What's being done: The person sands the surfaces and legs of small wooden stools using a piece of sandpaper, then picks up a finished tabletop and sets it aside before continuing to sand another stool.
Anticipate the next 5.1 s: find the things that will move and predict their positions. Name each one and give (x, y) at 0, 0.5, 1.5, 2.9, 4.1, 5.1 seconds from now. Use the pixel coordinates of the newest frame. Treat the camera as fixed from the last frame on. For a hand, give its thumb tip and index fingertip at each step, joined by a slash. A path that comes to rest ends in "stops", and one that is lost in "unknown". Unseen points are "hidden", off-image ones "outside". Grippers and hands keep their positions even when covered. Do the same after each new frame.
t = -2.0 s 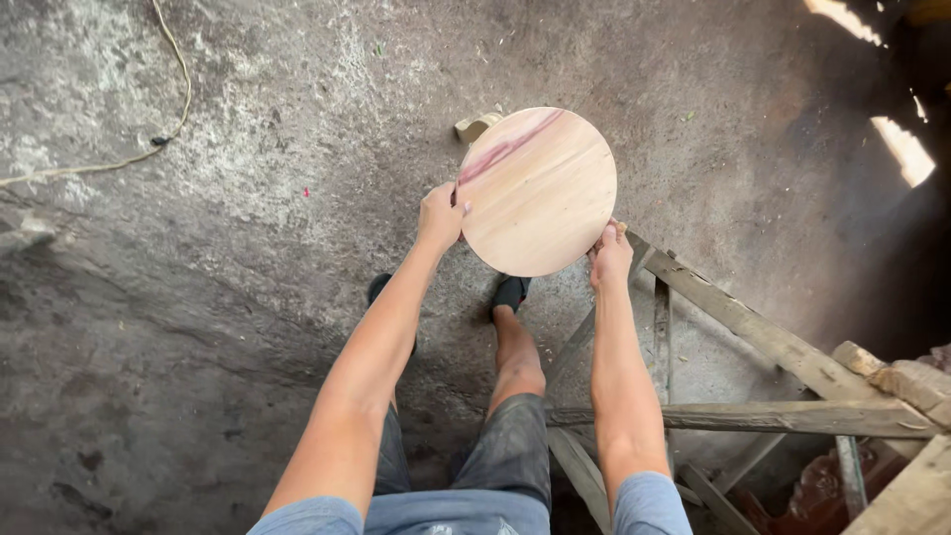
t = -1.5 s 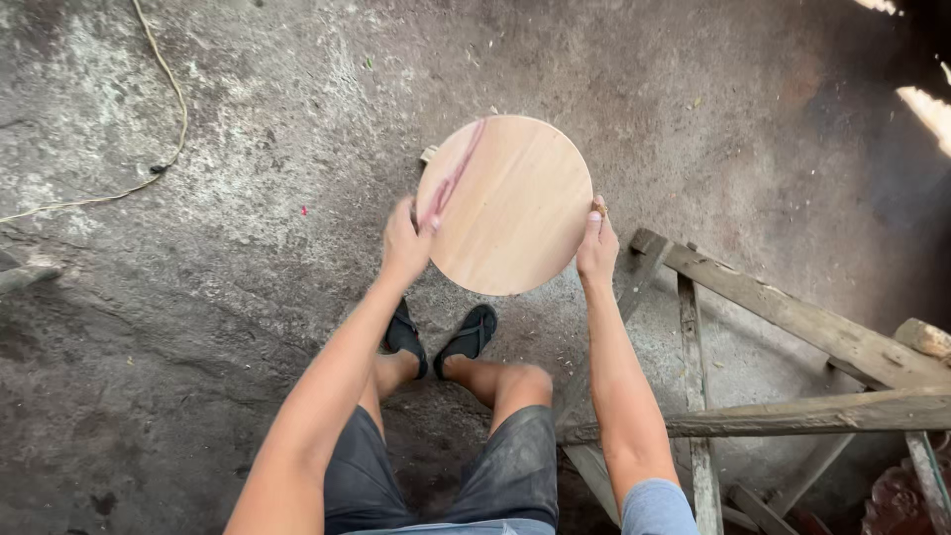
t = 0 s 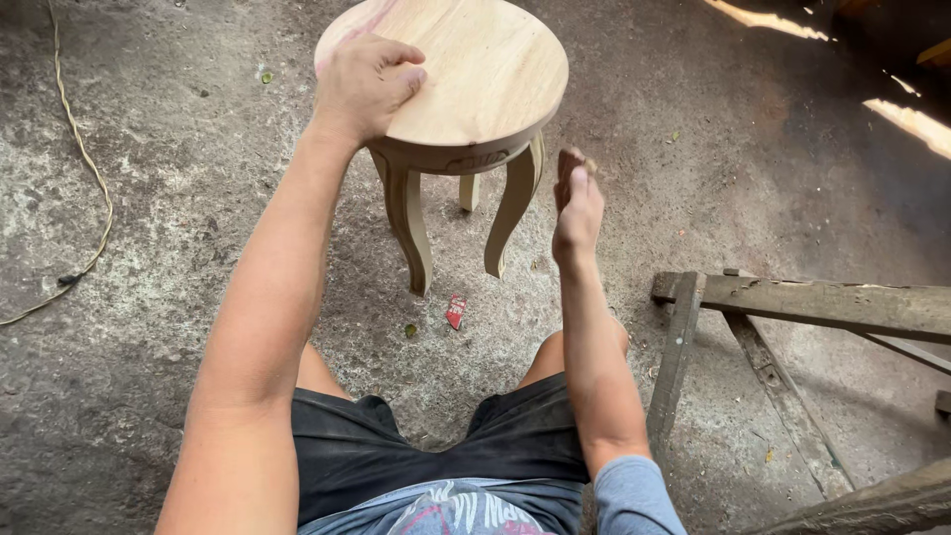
round wooden stool with pink streak: (443, 74) (434, 78) (488, 75) (469, 79) (472, 63) (494, 141)
folded reddish-brown sandpaper: (575, 166) (553, 216) (536, 203) (525, 177) (568, 248) (580, 295)
left hand: (417, 73)/(415, 62) (406, 79)/(402, 58) (522, 169)/(528, 138) (519, 151)/(524, 101) (516, 154)/(528, 100) (505, 240)/(521, 220)
right hand: (583, 170)/(572, 155) (579, 214)/(559, 200) (533, 207)/(543, 181) (523, 194)/(536, 166) (588, 246)/(572, 231) (600, 287)/(591, 269)

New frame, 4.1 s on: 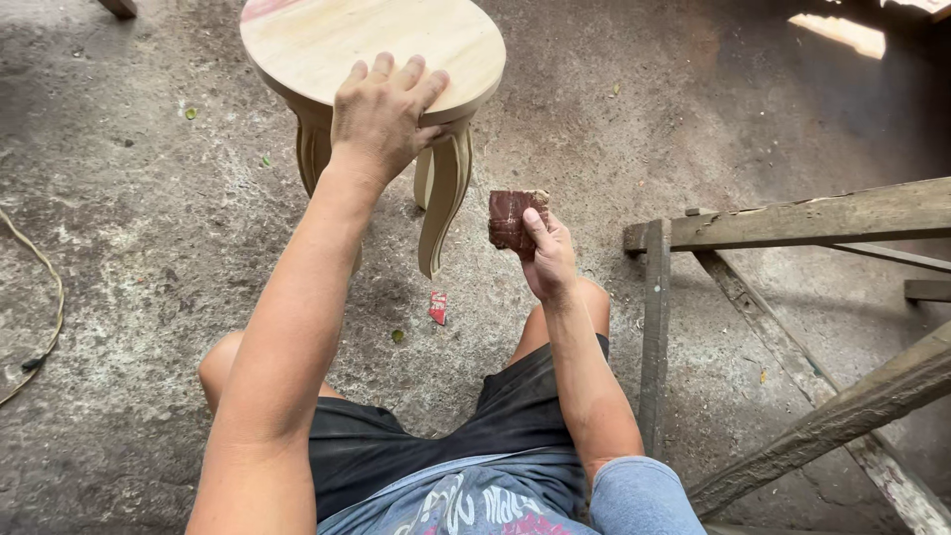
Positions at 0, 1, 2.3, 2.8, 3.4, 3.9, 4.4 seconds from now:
round wooden stool with pink streak: (374, 48) (402, 117) (378, 163) stops
folded reddish-brown sandpaper: (516, 218) (536, 261) (495, 277) (499, 274) (496, 274) (494, 275) (487, 270)
left hand: (441, 133)/(439, 75) (444, 215)/(455, 193) (468, 274)/(462, 262) (481, 274)/(481, 262) (465, 267)/(467, 259) (465, 268)/(479, 263) (433, 247)/(442, 239)
right hand: (533, 212)/(517, 202) (553, 250)/(542, 234) (519, 263)/(504, 253) (525, 260)/(511, 252) (517, 259)/(502, 250) (516, 258)/(499, 252) (525, 263)/(507, 250)

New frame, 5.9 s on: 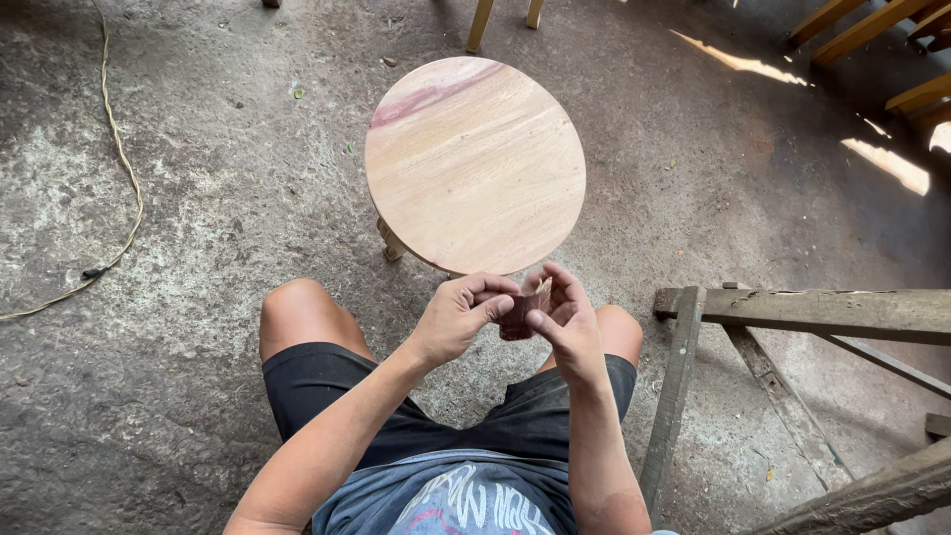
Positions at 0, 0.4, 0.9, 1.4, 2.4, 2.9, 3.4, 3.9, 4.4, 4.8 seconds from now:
round wooden stool with pink streak: (474, 166) (474, 166) (474, 166) (474, 166) (471, 130) (505, 103) (483, 87) (490, 72) (501, 75) (485, 58)
folded reddish-brown sandpaper: (522, 311) (545, 311) (539, 329) (553, 325) (581, 288) (576, 281) (584, 297) (551, 289) (522, 236) (508, 179)
left hand: (508, 302)/(517, 291) (516, 307)/(511, 298) (514, 318)/(513, 306) (521, 313)/(519, 304) (474, 214)/(499, 193) (515, 160)/(536, 146) (492, 140)/(510, 117) (499, 122)/(524, 85) (471, 128)/(461, 91) (485, 123)/(473, 80)
right hand: (535, 309)/(549, 269) (539, 318)/(543, 307) (533, 347)/(540, 291) (552, 344)/(539, 310) (583, 289)/(569, 272) (573, 281)/(561, 266) (582, 294)/(575, 275) (550, 288)/(543, 272) (519, 241)/(520, 221) (496, 195)/(512, 168)

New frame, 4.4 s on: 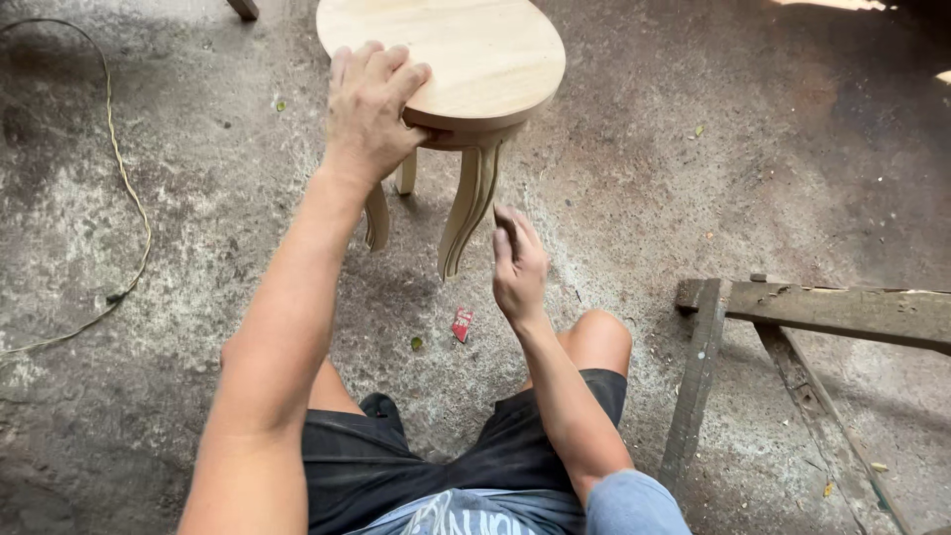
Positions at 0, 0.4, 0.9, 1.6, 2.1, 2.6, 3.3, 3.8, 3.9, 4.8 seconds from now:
round wooden stool with pink streak: (441, 53) (417, 38) (383, 23) (383, 30) (388, 33) (390, 31) stops
folded reddish-brown sandpaper: (502, 223) (486, 163) (465, 172) (467, 165) (463, 178) (466, 163) (468, 161) (468, 144) (468, 149) (462, 151)
left hand: (435, 114)/(418, 77) (447, 107)/(427, 63) (467, 111)/(420, 57) (468, 117)/(429, 63) (464, 121)/(432, 65) (461, 115)/(435, 55) (461, 118)/(435, 58) stops
right hand: (499, 228)/(499, 207) (476, 181)/(487, 151) (458, 172)/(466, 146) (461, 172)/(464, 147) (461, 175)/(464, 150) (461, 173)/(466, 145) (460, 170)/(466, 143) (461, 157)/(468, 130) (466, 163)/(472, 136) (458, 161)/(466, 134)

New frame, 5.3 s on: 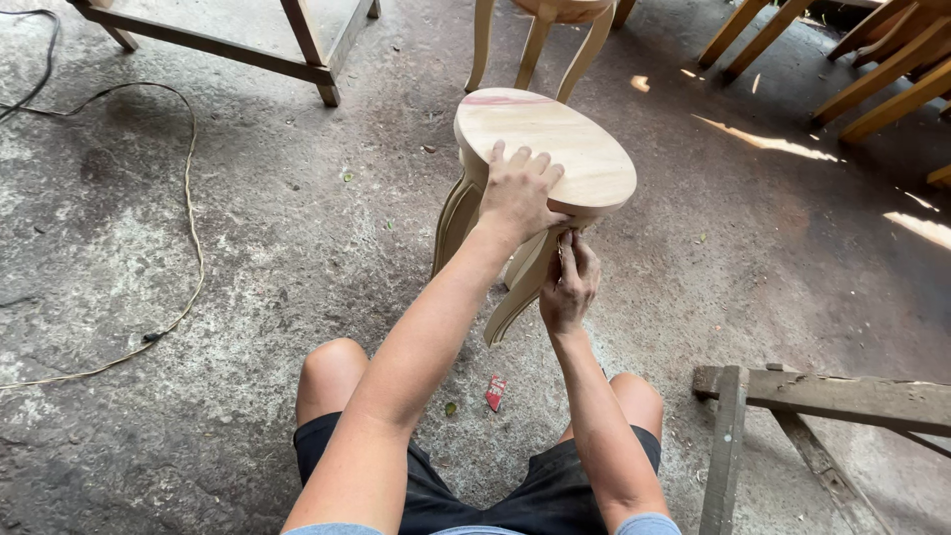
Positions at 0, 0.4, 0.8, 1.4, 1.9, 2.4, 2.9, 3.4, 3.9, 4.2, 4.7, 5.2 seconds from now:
round wooden stool with pink streak: (545, 153) (544, 153) (543, 149) (541, 153) (542, 152) (543, 152) (542, 154) (541, 155) (538, 153) (536, 149) (478, 190) (465, 275)
folded reddish-brown sandpaper: (565, 244) (563, 251) (563, 257) (564, 249) (562, 257) (562, 258) (562, 258) (562, 260) (556, 248) (557, 247) (586, 283) (546, 303)
left hand: (573, 221)/(556, 171) (570, 223)/(555, 174) (571, 222)/(557, 169) (566, 226)/(554, 171) (568, 224)/(554, 170) (569, 225)/(554, 171) (569, 226)/(554, 171) (569, 224)/(556, 170) (576, 222)/(554, 173) (566, 219)/(552, 170) (484, 260)/(474, 226) (438, 376)/(456, 329)
right hand: (556, 253)/(568, 232) (558, 255)/(572, 234) (556, 262)/(568, 241) (557, 256)/(568, 234) (552, 263)/(565, 244) (552, 264)/(565, 243) (552, 263)/(565, 244) (556, 262)/(568, 242) (554, 264)/(562, 241) (554, 264)/(563, 244) (579, 284)/(584, 269) (528, 315)/(532, 287)

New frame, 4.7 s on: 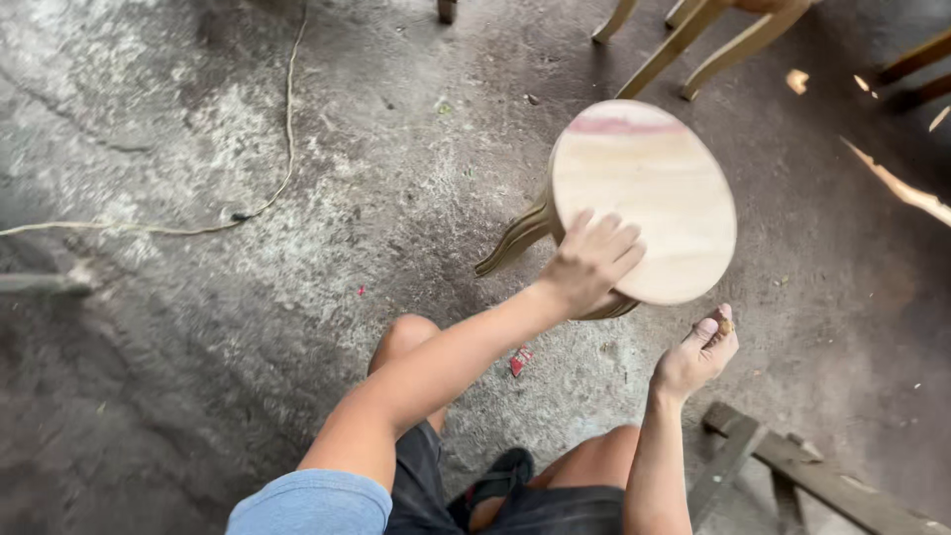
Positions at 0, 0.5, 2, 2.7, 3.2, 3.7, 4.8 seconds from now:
round wooden stool with pink streak: (643, 202) (605, 287) (548, 247) stops
folded reddish-brown sandpaper: (721, 327) (682, 343) (489, 141) outside hidden hidden hidden
left hand: (631, 280)/(636, 248) (560, 378)/(587, 340) outside outside outside outside unknown
right hand: (713, 326)/(723, 312) (659, 349)/(671, 322) (458, 125)/(467, 122) outside (350, 4)/(373, 56) outside unknown

